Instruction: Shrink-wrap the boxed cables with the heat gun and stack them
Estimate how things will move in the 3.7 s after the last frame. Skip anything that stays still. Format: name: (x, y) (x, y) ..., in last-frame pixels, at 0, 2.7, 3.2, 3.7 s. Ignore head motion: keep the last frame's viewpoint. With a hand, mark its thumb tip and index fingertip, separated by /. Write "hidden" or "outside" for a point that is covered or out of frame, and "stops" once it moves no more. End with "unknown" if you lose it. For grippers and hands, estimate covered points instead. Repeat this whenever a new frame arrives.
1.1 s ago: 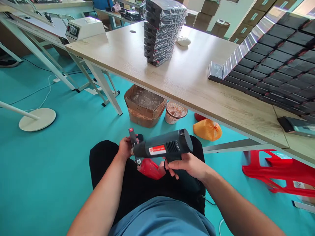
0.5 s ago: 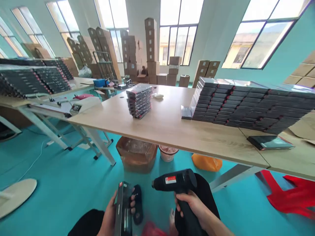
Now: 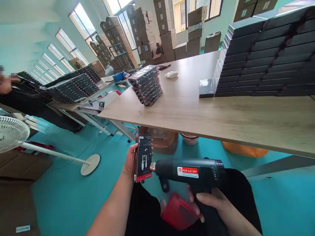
black heat gun: (194, 173) hidden hidden (202, 167)
black boxed cable: (143, 157) (209, 85) stops
black boxed cable: (143, 73) (149, 70) (101, 115) (161, 168)
left hand: (141, 143)/(152, 141) (149, 84)/(145, 73) (115, 119)/(111, 117) (166, 173)/(166, 168)

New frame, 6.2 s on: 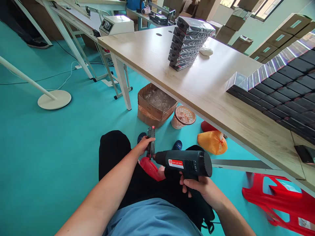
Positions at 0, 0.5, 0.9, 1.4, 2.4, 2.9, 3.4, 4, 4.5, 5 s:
black heat gun: (186, 162) (184, 135) (176, 146) (179, 153) (188, 141) (197, 138) (204, 136) (194, 134) (183, 140) (174, 149)
black boxed cable: (151, 142) (152, 147) (150, 145) (148, 139) (149, 138) hidden hidden (149, 139) (149, 137) (146, 134)
left hand: (156, 138)/(151, 138) (153, 133)/(157, 140) (150, 133)/(155, 139) (148, 131)/(150, 135) (148, 126)/(153, 130) unknown
right hand: (183, 180)/(180, 177) (178, 148)/(179, 149) (178, 161)/(178, 158) (179, 171)/(178, 170) (181, 153)/(179, 154) (204, 123)/(200, 118) (200, 146)/(194, 146) (189, 144)/(184, 143) (182, 157)/(179, 155) (173, 166)/(174, 168)

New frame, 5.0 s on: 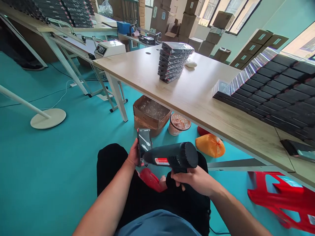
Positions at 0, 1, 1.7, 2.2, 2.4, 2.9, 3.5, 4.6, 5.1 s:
black heat gun: (172, 157) (175, 166) (189, 143) (187, 139) (182, 140) (182, 144) (192, 137) (187, 157) (174, 155)
black boxed cable: (145, 144) (143, 143) (150, 150) (150, 149) (149, 150) (150, 152) (150, 151) (140, 143) (138, 143)
left hand: (139, 137)/(149, 139) (135, 135)/(146, 136) (146, 141)/(154, 145) (147, 141)/(153, 145) (147, 141)/(153, 144) (147, 142)/(154, 145) (147, 141)/(153, 145) (134, 137)/(141, 137) (133, 139)/(140, 137)
right hand: (172, 174)/(173, 176) (174, 184)/(174, 185) (187, 153)/(182, 153) (180, 150)/(178, 150) (181, 152)/(178, 151) (175, 161)/(177, 164) (183, 148)/(182, 149) (184, 174)/(181, 173) (173, 169)/(173, 172)

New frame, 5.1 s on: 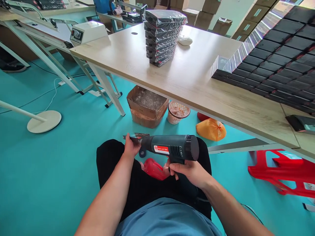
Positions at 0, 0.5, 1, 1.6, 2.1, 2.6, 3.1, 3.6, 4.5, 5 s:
black heat gun: (171, 147) (176, 142) (175, 139) (192, 145) (183, 154) (179, 145) (175, 122) (175, 160) (176, 139) (169, 141)
black boxed cable: (136, 137) (139, 138) (136, 136) (138, 137) (140, 138) (145, 142) (147, 147) (142, 145) (145, 147) (146, 144)
left hand: (130, 133)/(138, 131) (130, 134)/(136, 131) (129, 135)/(132, 133) (134, 137)/(136, 132) (136, 138)/(136, 136) (140, 141)/(141, 139) (144, 144)/(145, 141) (137, 134)/(142, 136) (144, 136)/(151, 138) (143, 135)/(148, 136)
right hand: (171, 161)/(171, 164) (168, 159)/(170, 163) (169, 154)/(170, 156) (193, 161)/(186, 158) (182, 170)/(179, 169) (177, 162)/(176, 162) (172, 139)/(172, 137) (181, 179)/(181, 177) (179, 154)/(175, 153) (170, 158)/(171, 158)

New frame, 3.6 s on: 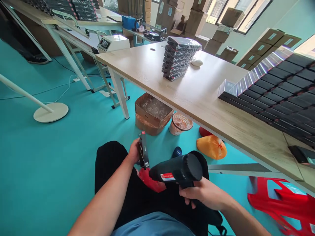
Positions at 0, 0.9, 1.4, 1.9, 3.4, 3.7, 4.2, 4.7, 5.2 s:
black heat gun: (176, 170) (181, 150) (174, 150) (182, 146) (182, 158) (177, 164) (183, 160) (173, 155) (183, 150)
black boxed cable: (143, 150) (146, 153) (147, 150) (148, 151) (147, 148) (144, 145) (141, 145) (135, 143) (142, 144)
left hand: (140, 138)/(144, 141) (146, 141)/(153, 144) (146, 141)/(150, 142) (145, 139)/(151, 142) (143, 138)/(152, 138) (139, 136)/(149, 135) (134, 138)/(139, 138) stops
right hand: (181, 192)/(181, 190) (182, 165)/(178, 163) (173, 168)/(173, 168) (179, 160)/(178, 160) (179, 177)/(179, 174) (173, 183)/(172, 184) (176, 177)/(174, 178) (170, 170)/(169, 173) (178, 163)/(176, 161)

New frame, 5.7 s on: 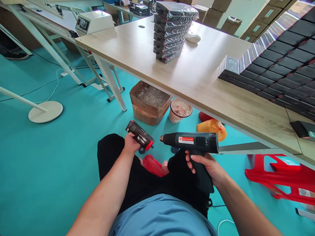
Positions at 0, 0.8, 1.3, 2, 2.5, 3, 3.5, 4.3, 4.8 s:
black heat gun: (192, 142) (183, 153) (186, 154) (180, 140) (179, 135) (194, 132) (192, 133) (176, 132) (185, 127)
black boxed cable: (140, 135) (141, 136) (142, 136) (145, 136) (147, 136) (151, 134) (151, 134) (141, 132) (147, 135)
left hand: (136, 133)/(137, 129) (138, 133)/(139, 130) (136, 133)/(138, 131) (147, 139)/(149, 134) (146, 139)/(150, 134) (146, 138)/(148, 132) (146, 138)/(148, 132) (146, 136)/(146, 131) (144, 135)/(145, 131)
right hand: (191, 155)/(187, 153) (181, 168)/(180, 168) (186, 169)/(182, 165) (179, 155)/(176, 151) (174, 150)/(173, 148) (190, 143)/(187, 143) (186, 146)/(185, 145) (177, 147)/(176, 145) (180, 141)/(179, 140)

